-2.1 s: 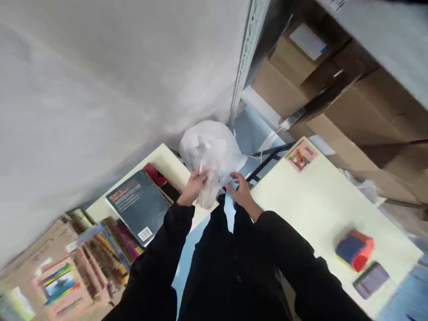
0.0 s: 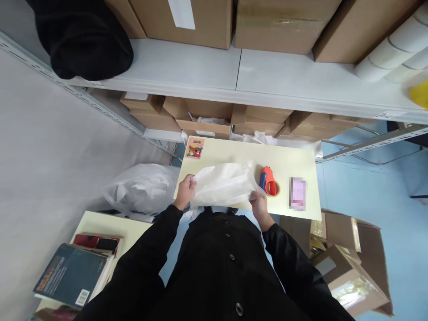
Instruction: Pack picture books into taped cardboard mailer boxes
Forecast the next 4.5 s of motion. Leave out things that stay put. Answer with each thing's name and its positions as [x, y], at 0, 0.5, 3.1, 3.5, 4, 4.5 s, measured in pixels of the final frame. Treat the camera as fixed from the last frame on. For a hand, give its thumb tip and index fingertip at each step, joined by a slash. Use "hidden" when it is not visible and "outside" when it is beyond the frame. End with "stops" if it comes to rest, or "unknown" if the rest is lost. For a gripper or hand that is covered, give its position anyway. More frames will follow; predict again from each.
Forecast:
white foam wrapping sheet: [224, 184] [216, 185] [213, 185] stops
small pink picture book: [195, 148] [195, 148] [195, 153] [211, 163] [235, 188] [236, 187]
left hand: [195, 181]/[196, 180] [192, 175]/[194, 173] [189, 156]/[191, 156] [199, 169]/[202, 169] [230, 198]/[231, 193] [230, 197]/[230, 193]
right hand: [252, 192]/[253, 190] [245, 198]/[245, 199] [197, 157]/[197, 155] [215, 168]/[217, 170] [242, 195]/[241, 194] [245, 199]/[248, 191]

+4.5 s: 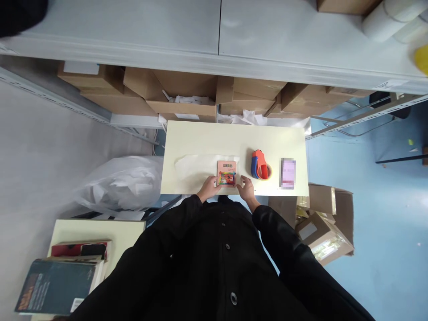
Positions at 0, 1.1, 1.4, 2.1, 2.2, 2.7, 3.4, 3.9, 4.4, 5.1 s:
small pink picture book: [227, 173] [226, 174] [226, 174] [226, 175] [227, 175] [224, 170] [220, 168] [221, 169] [221, 171] [202, 166]
left hand: [221, 185]/[221, 180] [221, 193]/[224, 183] [220, 193]/[223, 182] [225, 205]/[229, 196] [223, 205]/[227, 196] [202, 190]/[203, 185] [204, 187]/[205, 182] [218, 192]/[222, 185] [218, 190]/[218, 180] [193, 174]/[200, 177]
right hand: [237, 185]/[240, 176] [234, 178]/[234, 177] [230, 180]/[234, 179] [230, 182]/[234, 181] [232, 182]/[236, 181] [226, 181]/[228, 178] [214, 181]/[213, 178] [228, 183]/[228, 176] unknown

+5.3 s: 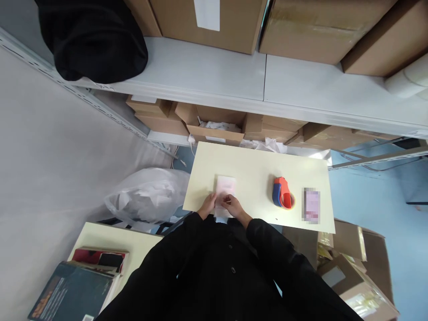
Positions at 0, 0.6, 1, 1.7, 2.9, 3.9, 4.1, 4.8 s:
white foam wrapping sheet: [225, 190] [225, 196] [224, 197] [225, 194] [231, 191] [206, 157] stops
small pink picture book: [225, 188] [225, 194] [225, 194] [225, 191] [233, 187] [206, 154] stops
left hand: [218, 192]/[220, 200] [215, 193]/[217, 198] [217, 197]/[218, 202] [219, 197]/[219, 198] [224, 202]/[224, 192] [196, 167]/[198, 162] [195, 166]/[198, 162] [198, 168]/[199, 165]
right hand: [223, 204]/[224, 202] [234, 204]/[236, 197] [230, 204]/[229, 199] [233, 205]/[234, 194] [242, 207]/[240, 191] [211, 167]/[212, 160] [209, 168]/[208, 162] [209, 174]/[207, 169]

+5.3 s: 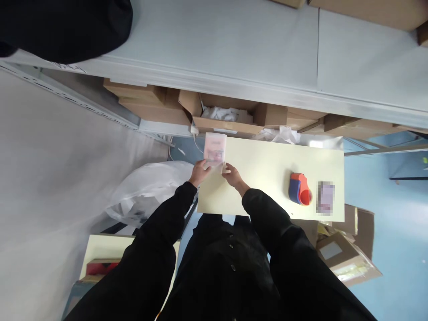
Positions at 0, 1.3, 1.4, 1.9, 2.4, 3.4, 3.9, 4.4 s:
left hand: [209, 168]/[209, 161] [217, 291]/[205, 278] [216, 303]/[204, 290] outside outside outside outside outside
right hand: [223, 175]/[223, 166] [222, 240]/[219, 230] [216, 250]/[214, 239] outside outside outside outside outside

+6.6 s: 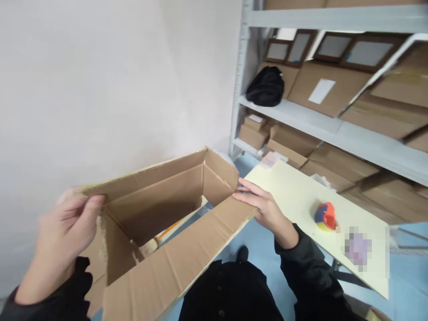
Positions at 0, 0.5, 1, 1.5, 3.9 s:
cardboard mailer box with white labels: [171, 227] [290, 189] [309, 182] [306, 176] [305, 173]
right hand: [243, 206]/[233, 197] [323, 212]/[315, 199] [338, 218]/[327, 201] [334, 212]/[323, 196] [330, 194]/[324, 190]

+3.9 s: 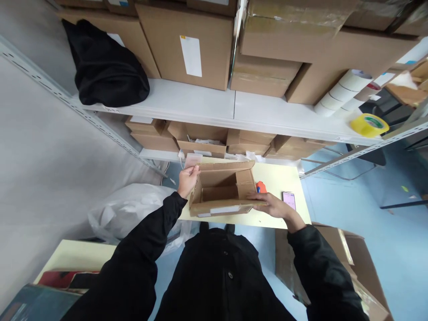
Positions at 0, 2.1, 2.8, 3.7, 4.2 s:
orange and blue tape dispenser: [261, 188] [261, 188] [261, 188] [261, 194] [277, 175]
right hand: [253, 207]/[248, 199] [249, 195]/[251, 184] [249, 201]/[252, 187] [255, 203]/[260, 202] [279, 183]/[278, 188]

